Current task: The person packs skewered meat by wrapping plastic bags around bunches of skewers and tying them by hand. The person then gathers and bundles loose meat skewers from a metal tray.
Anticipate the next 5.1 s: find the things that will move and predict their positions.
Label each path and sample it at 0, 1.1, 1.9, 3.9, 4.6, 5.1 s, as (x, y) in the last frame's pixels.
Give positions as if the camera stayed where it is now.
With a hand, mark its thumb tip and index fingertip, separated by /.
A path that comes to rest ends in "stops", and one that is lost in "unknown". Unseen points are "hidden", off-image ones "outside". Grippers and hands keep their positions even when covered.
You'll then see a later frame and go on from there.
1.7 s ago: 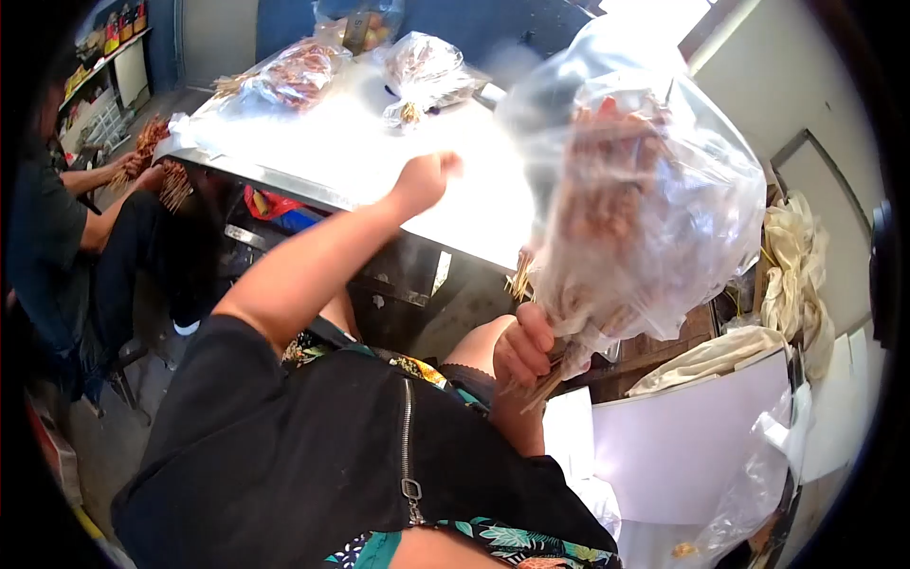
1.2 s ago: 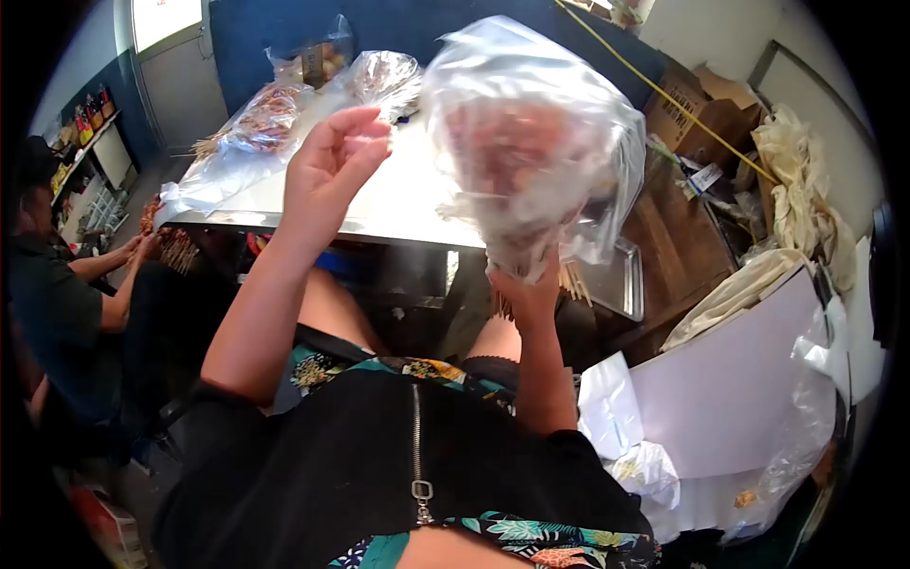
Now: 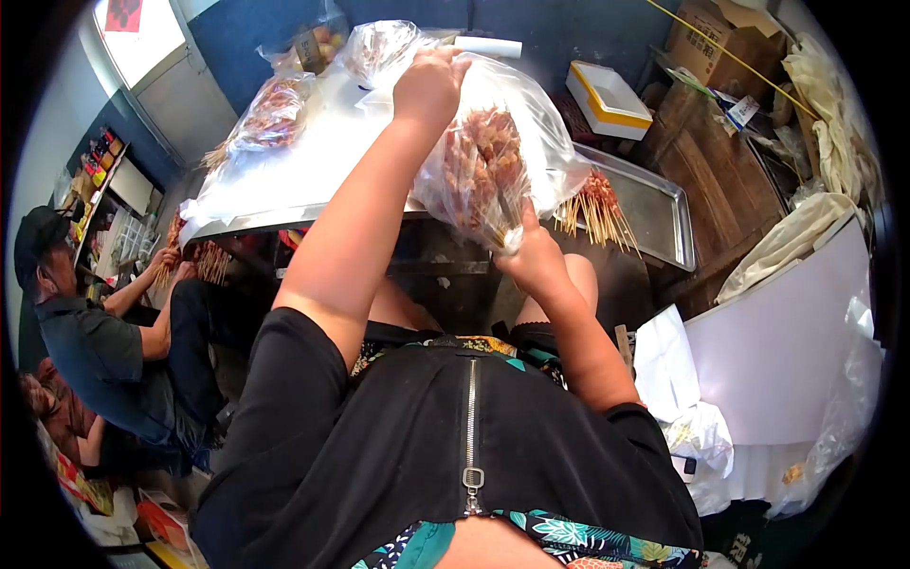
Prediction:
bagged bunch of meat skewers: (486, 168) (465, 167) (414, 179) (447, 167) (412, 155) (408, 158)
left hand: (472, 61)/(457, 41) (476, 322)/(463, 312) (463, 199)/(487, 191) (468, 285)/(471, 246) (408, 242)/(411, 254) (355, 224)/(366, 232)
right hand: (504, 255)/(532, 193) (485, 230)/(502, 188) (479, 233)/(494, 175) (457, 225)/(436, 170) (454, 197)/(441, 204) (444, 218)/(459, 220)

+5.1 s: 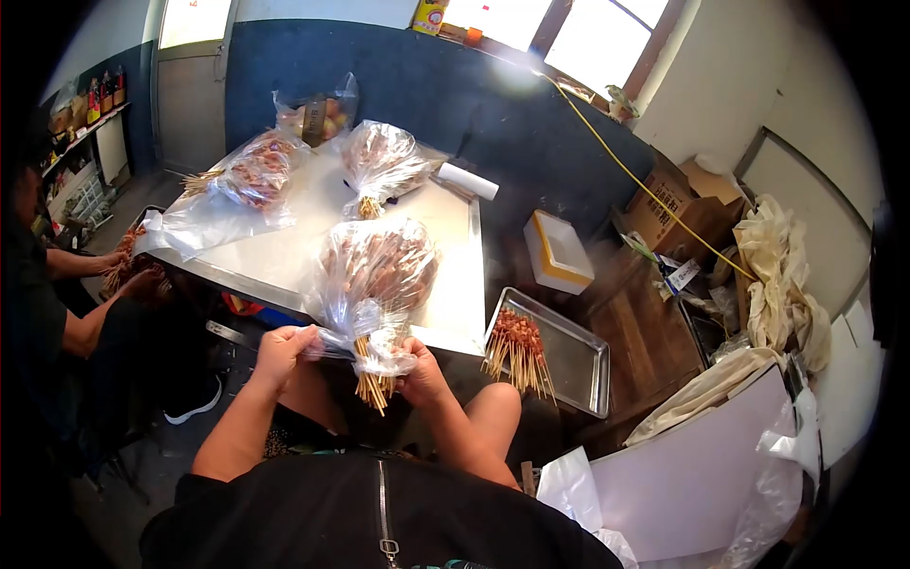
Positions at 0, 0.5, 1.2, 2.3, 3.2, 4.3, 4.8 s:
bagged bunch of meat skewers: (377, 282) (375, 289) (379, 294) (368, 283) (364, 269) (371, 279) (373, 283)
left hand: (312, 325)/(318, 335) (314, 285)/(312, 304) (371, 294)/(353, 304) (325, 334)/(318, 335) (386, 335)/(403, 338) (381, 337)/(390, 341) (386, 335)/(389, 339)
right hand: (392, 346)/(405, 351) (399, 330)/(390, 336) (358, 348)/(374, 353) (358, 338)/(356, 343) (388, 324)/(387, 320) (413, 352)/(415, 336) (401, 312)/(407, 331)

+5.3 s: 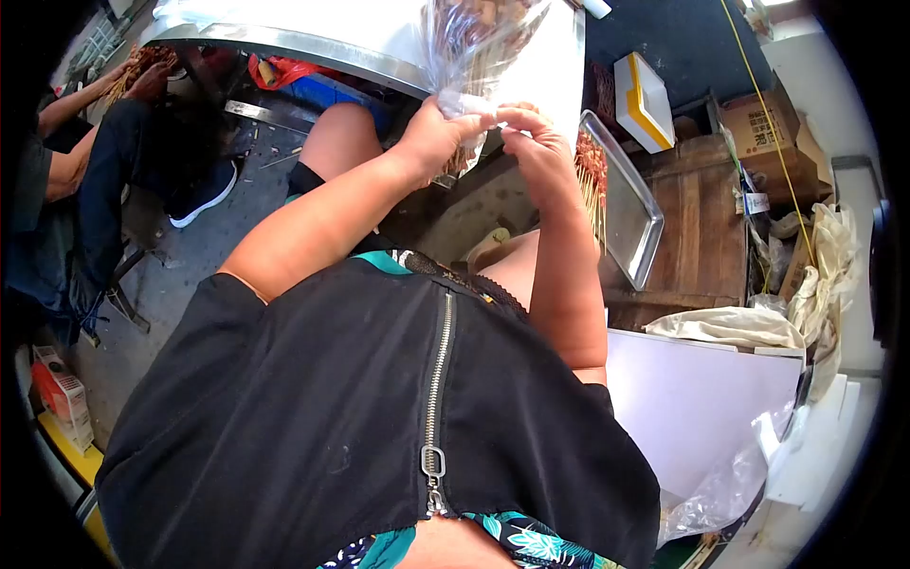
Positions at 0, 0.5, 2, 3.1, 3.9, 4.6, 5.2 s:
bagged bunch of meat skewers: (476, 43) (490, 43) (539, 82) (507, 58) (508, 51) outside outside
left hand: (491, 112)/(486, 108) (486, 128)/(472, 111) (476, 156)/(469, 153) (508, 140)/(507, 141) (498, 148)/(497, 140) (558, 30)/(555, 28) (557, 1)/outside
right hand: (503, 122)/(495, 110) (493, 120)/(490, 119) (504, 129)/(511, 152) (550, 132)/(548, 135) (480, 77)/(487, 93) (587, 211)/(592, 209) (593, 214)/(598, 211)

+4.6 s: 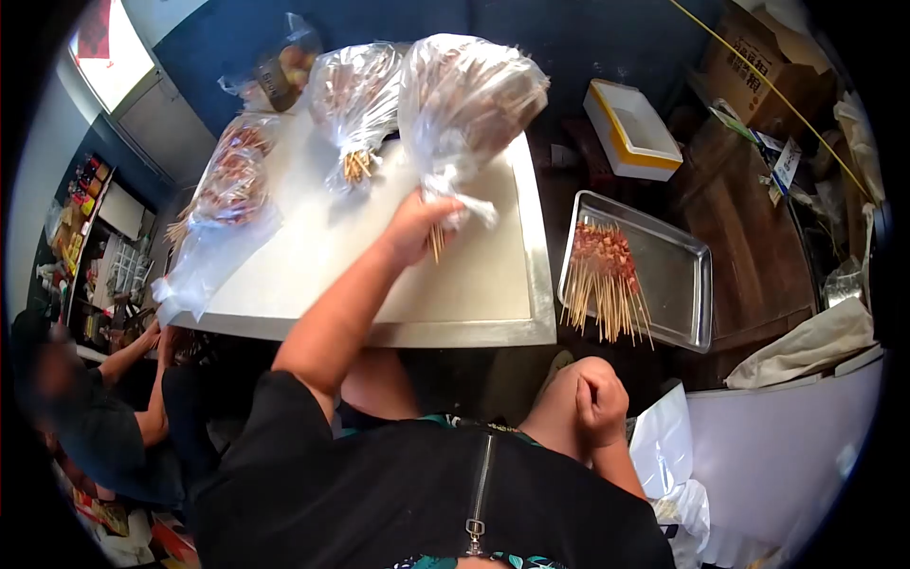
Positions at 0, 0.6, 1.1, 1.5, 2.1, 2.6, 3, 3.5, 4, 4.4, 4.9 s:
bagged bunch of meat skewers: (227, 185) (227, 185) (227, 185) (227, 185) (233, 188) (219, 162) (194, 154) (180, 138) (216, 115) (231, 140) (219, 106)
left hand: (458, 203)/(458, 193) (436, 167)/(407, 127) (396, 363)/(385, 321) (239, 311)/(237, 293) (194, 213)/(193, 197) (188, 206)/(182, 200) (153, 171)/(152, 159) (137, 181)/(130, 174) (206, 167)/(197, 162) (212, 202)/(204, 177) (179, 141)/(183, 122)
right hand: (582, 375)/(584, 374) (589, 374)/(592, 372) outside (439, 315)/(449, 304) (433, 313)/(435, 286) (434, 314)/(435, 287) (433, 311)/(434, 285) (435, 313)/(433, 286) (437, 314)/(436, 285) (431, 309)/(433, 284) (438, 312)/(435, 284)

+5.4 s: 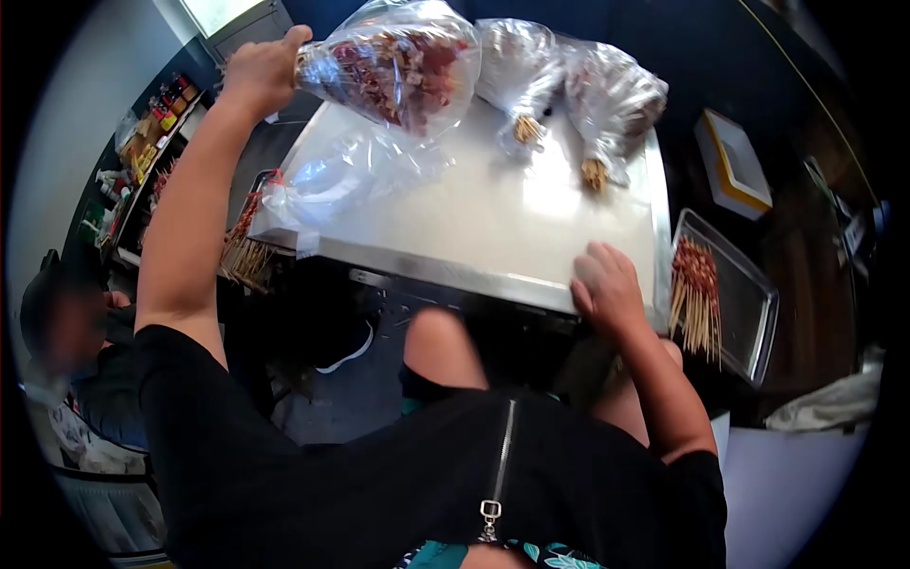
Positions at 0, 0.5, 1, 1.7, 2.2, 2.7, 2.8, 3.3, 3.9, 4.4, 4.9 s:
bagged bunch of meat skewers: (391, 40) (500, 215) (538, 226) (539, 210) stops
bagged bunch of meat skewers: (401, 85) (598, 256) (627, 255) (631, 238) stops
white plastic bag package: hidden (700, 462) (700, 462) (700, 462) (700, 462) (702, 458) (702, 459) (709, 475) (700, 485) stops
left hand: (293, 61)/(307, 33) (531, 304)/(536, 300) (563, 321)/(570, 312) (552, 390)/(549, 348) (539, 413)/(546, 387) (534, 400)/(541, 374) (539, 402)/(546, 376) (524, 400)/(536, 376) (526, 405)/(538, 380) (520, 404)/(532, 380) (529, 412)/(542, 388)
right hand: (583, 279)/(585, 258) (596, 356)/(587, 337) (608, 329)/(620, 304) outside (689, 455)/(702, 460) (684, 470)/(691, 479) (676, 474)/(682, 480) (667, 482)/(672, 486) (660, 471)/(666, 473) (673, 480)/(676, 481) (641, 481)/(643, 484)

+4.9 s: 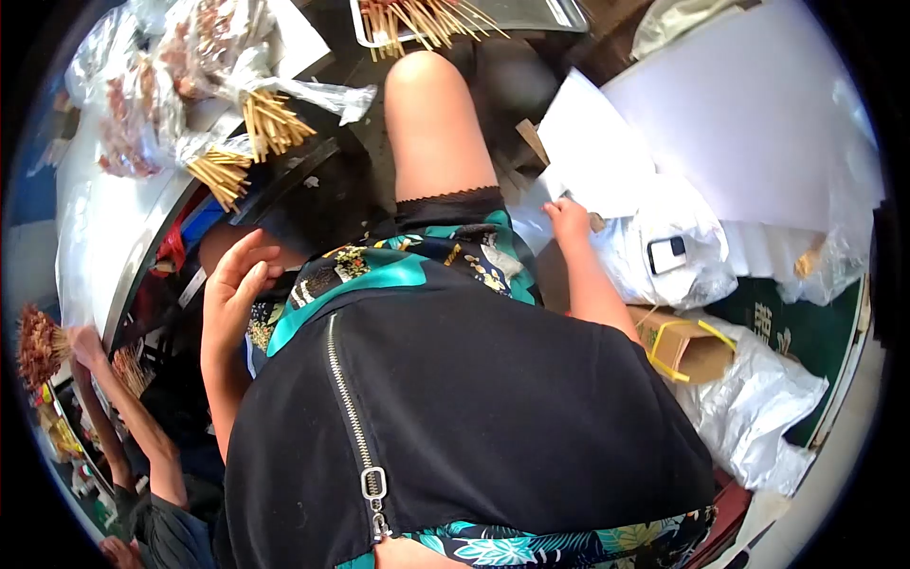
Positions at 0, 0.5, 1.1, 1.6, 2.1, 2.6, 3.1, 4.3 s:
empty clear plastic bag: (532, 216) (500, 219) (375, 232) (243, 317) (183, 296) (140, 323) (114, 342) (126, 343)
left hand: (265, 264)/(262, 230) (260, 272)/(256, 235) (342, 275)/(310, 200) (223, 307)/(224, 277) (124, 273)/(119, 244) (71, 314)/(50, 280) unknown
right hand: (547, 202)/(555, 203) (554, 185)/(570, 195) (395, 203)/(411, 206) (305, 300)/(287, 274) (190, 304)/(186, 276) (91, 310)/(81, 253) (65, 347)/(77, 333) (151, 243)/(156, 227)

